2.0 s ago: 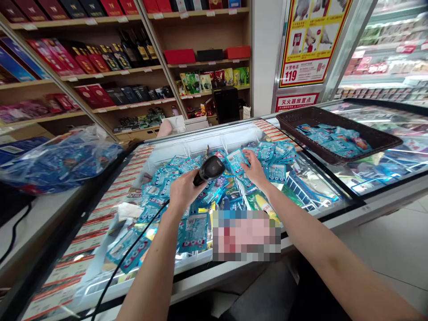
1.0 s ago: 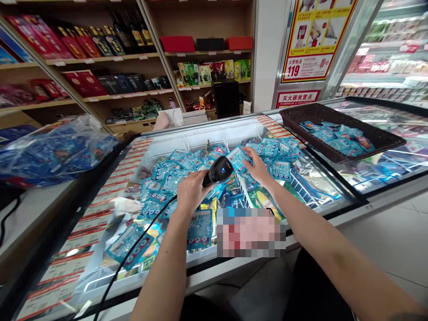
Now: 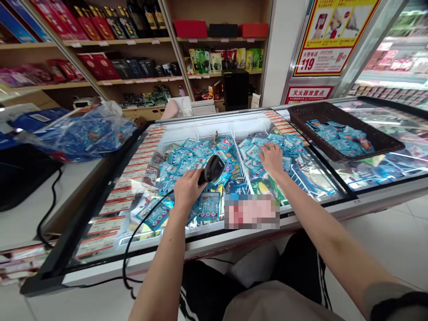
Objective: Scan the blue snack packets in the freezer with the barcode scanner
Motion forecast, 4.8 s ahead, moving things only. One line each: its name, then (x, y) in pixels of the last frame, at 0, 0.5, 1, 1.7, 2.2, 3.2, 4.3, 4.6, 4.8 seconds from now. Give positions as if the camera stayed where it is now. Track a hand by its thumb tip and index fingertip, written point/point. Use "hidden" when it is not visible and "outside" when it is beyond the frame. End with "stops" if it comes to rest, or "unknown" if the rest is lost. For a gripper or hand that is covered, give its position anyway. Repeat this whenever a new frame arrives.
black corded barcode scanner: (212, 169) (207, 170) (206, 170) (207, 170) (212, 169) (213, 170) (214, 169) (208, 165) (205, 163)
blue snack packet: hidden hidden (221, 162) (230, 156) (231, 157) (231, 157) (232, 156) (239, 153) (250, 149)
left hand: (207, 180)/(204, 170) (202, 182)/(199, 172) (200, 182)/(198, 172) (202, 180)/(199, 171) (207, 180)/(204, 170) (207, 181)/(204, 170) (208, 180)/(205, 170) (204, 177)/(200, 167) (201, 175)/(197, 165)
right hand: (258, 153)/(256, 148) (253, 162)/(249, 157) (226, 165)/(228, 163) (239, 156)/(241, 153) (240, 156)/(242, 154) (240, 157)/(242, 155) (241, 156)/(243, 153) (247, 153)/(246, 146) (259, 150)/(257, 144)

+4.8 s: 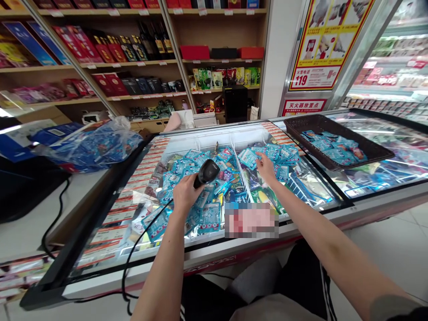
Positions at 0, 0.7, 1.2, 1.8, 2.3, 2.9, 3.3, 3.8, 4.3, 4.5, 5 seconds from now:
black corded barcode scanner: (207, 173) (204, 166) (200, 167) (204, 168) (206, 168) (214, 173) stops
blue snack packet: hidden hidden (219, 168) (222, 170) (225, 168) (232, 162) stops
left hand: (203, 184)/(199, 175) (201, 176)/(197, 169) (199, 176)/(194, 170) (201, 178)/(198, 171) (202, 179)/(200, 171) (209, 182)/(208, 174) stops
right hand: (257, 160)/(255, 154) (244, 170)/(244, 165) (224, 169)/(222, 163) (226, 170)/(224, 166) (225, 175)/(230, 163) (237, 166)/(237, 158) (237, 165)/(238, 158) (237, 165)/(238, 158) stops

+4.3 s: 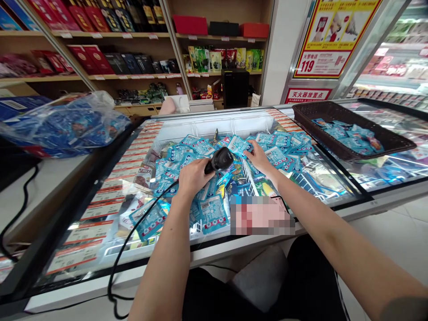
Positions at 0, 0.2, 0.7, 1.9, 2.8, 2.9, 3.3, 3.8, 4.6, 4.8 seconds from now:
black corded barcode scanner: (220, 160) (221, 161) (218, 160) (191, 148) (194, 149) (194, 149) (199, 150) (211, 155) (218, 159) (219, 160)
blue snack packet: hidden hidden hidden hidden hidden hidden (233, 159) (241, 149) stops
left hand: (215, 171)/(212, 161) (215, 171)/(211, 162) (212, 171)/(210, 161) (191, 161)/(183, 154) (193, 162)/(186, 154) (193, 162)/(186, 154) (198, 162)/(192, 155) (207, 166)/(202, 157) (212, 171)/(209, 159) (212, 172)/(210, 160)
right hand: (245, 151)/(246, 143) (245, 151)/(246, 143) (246, 151)/(247, 141) (239, 157)/(239, 156) (217, 176)/(220, 165) (218, 186)/(218, 165) (234, 166)/(235, 145) (244, 156)/(245, 141) (249, 150)/(249, 142) (250, 150)/(250, 142)

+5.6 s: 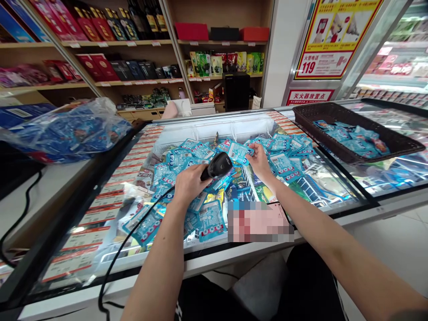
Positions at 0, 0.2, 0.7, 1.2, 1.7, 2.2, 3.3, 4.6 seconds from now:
black corded barcode scanner: (218, 166) (214, 164) (197, 155) (193, 155) (195, 155) (201, 157) (216, 165) (201, 156)
blue snack packet: (239, 153) (242, 152) (249, 155) hidden hidden hidden hidden hidden
blue snack packet: hidden hidden hidden hidden (229, 170) (234, 159) (239, 154) (246, 164)
left hand: (210, 178)/(209, 167) (207, 176)/(205, 165) (195, 168)/(188, 158) (191, 168)/(184, 160) (193, 168)/(187, 161) (197, 169)/(191, 161) (209, 177)/(207, 165) (198, 169)/(192, 160)
right hand: (247, 155)/(249, 146) (252, 154)/(246, 147) (253, 156)/(248, 153) (230, 179)/(221, 172) (231, 179)/(231, 167) (241, 161)/(243, 154) (244, 156)/(249, 151) (241, 173)/(242, 157)

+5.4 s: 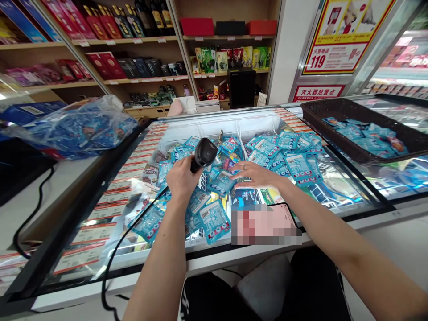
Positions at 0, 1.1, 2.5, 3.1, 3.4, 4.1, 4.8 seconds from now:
black corded barcode scanner: (204, 154) (217, 161) (219, 162) (213, 158) (212, 158) (187, 152) (173, 150)
blue snack packet: (223, 183) (247, 151) (248, 147) (260, 146) (255, 148) hidden hidden
left hand: (201, 167)/(195, 158) (210, 174)/(208, 162) (212, 175)/(210, 163) (209, 171)/(204, 161) (207, 170)/(203, 161) (187, 164)/(180, 156) (175, 162)/(166, 157)
right hand: (238, 189)/(231, 183) (253, 158)/(252, 145) (255, 153)/(256, 142) (268, 150)/(271, 140) (254, 160)/(256, 152) (248, 161)/(248, 156) (200, 166)/(200, 150)

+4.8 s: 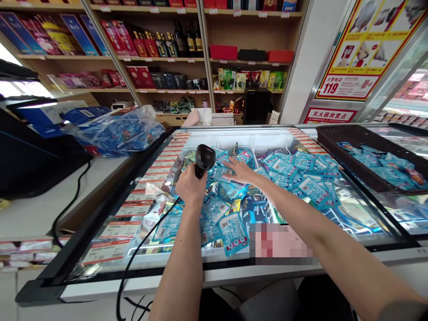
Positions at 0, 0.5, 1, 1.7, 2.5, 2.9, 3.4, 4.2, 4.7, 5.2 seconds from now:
black corded barcode scanner: (204, 160) (209, 160) (216, 161) (244, 173) (249, 176) (249, 176) (251, 177) (249, 176) (230, 163) (225, 163)
blue snack packet: hidden (243, 162) (246, 164) (257, 164) (270, 164) (269, 164) (271, 163) (274, 160) (276, 165) (266, 169)
left hand: (205, 171)/(197, 164) (208, 172)/(200, 165) (214, 173)/(208, 166) (238, 183)/(236, 173) (241, 186)/(241, 176) (241, 186)/(240, 176) (242, 187)/(242, 177) (241, 185)/(240, 175) (227, 176)/(221, 166) (222, 175)/(215, 167)
right hand: (224, 176)/(224, 161) (236, 177)/(235, 167) (243, 174)/(249, 168) unknown

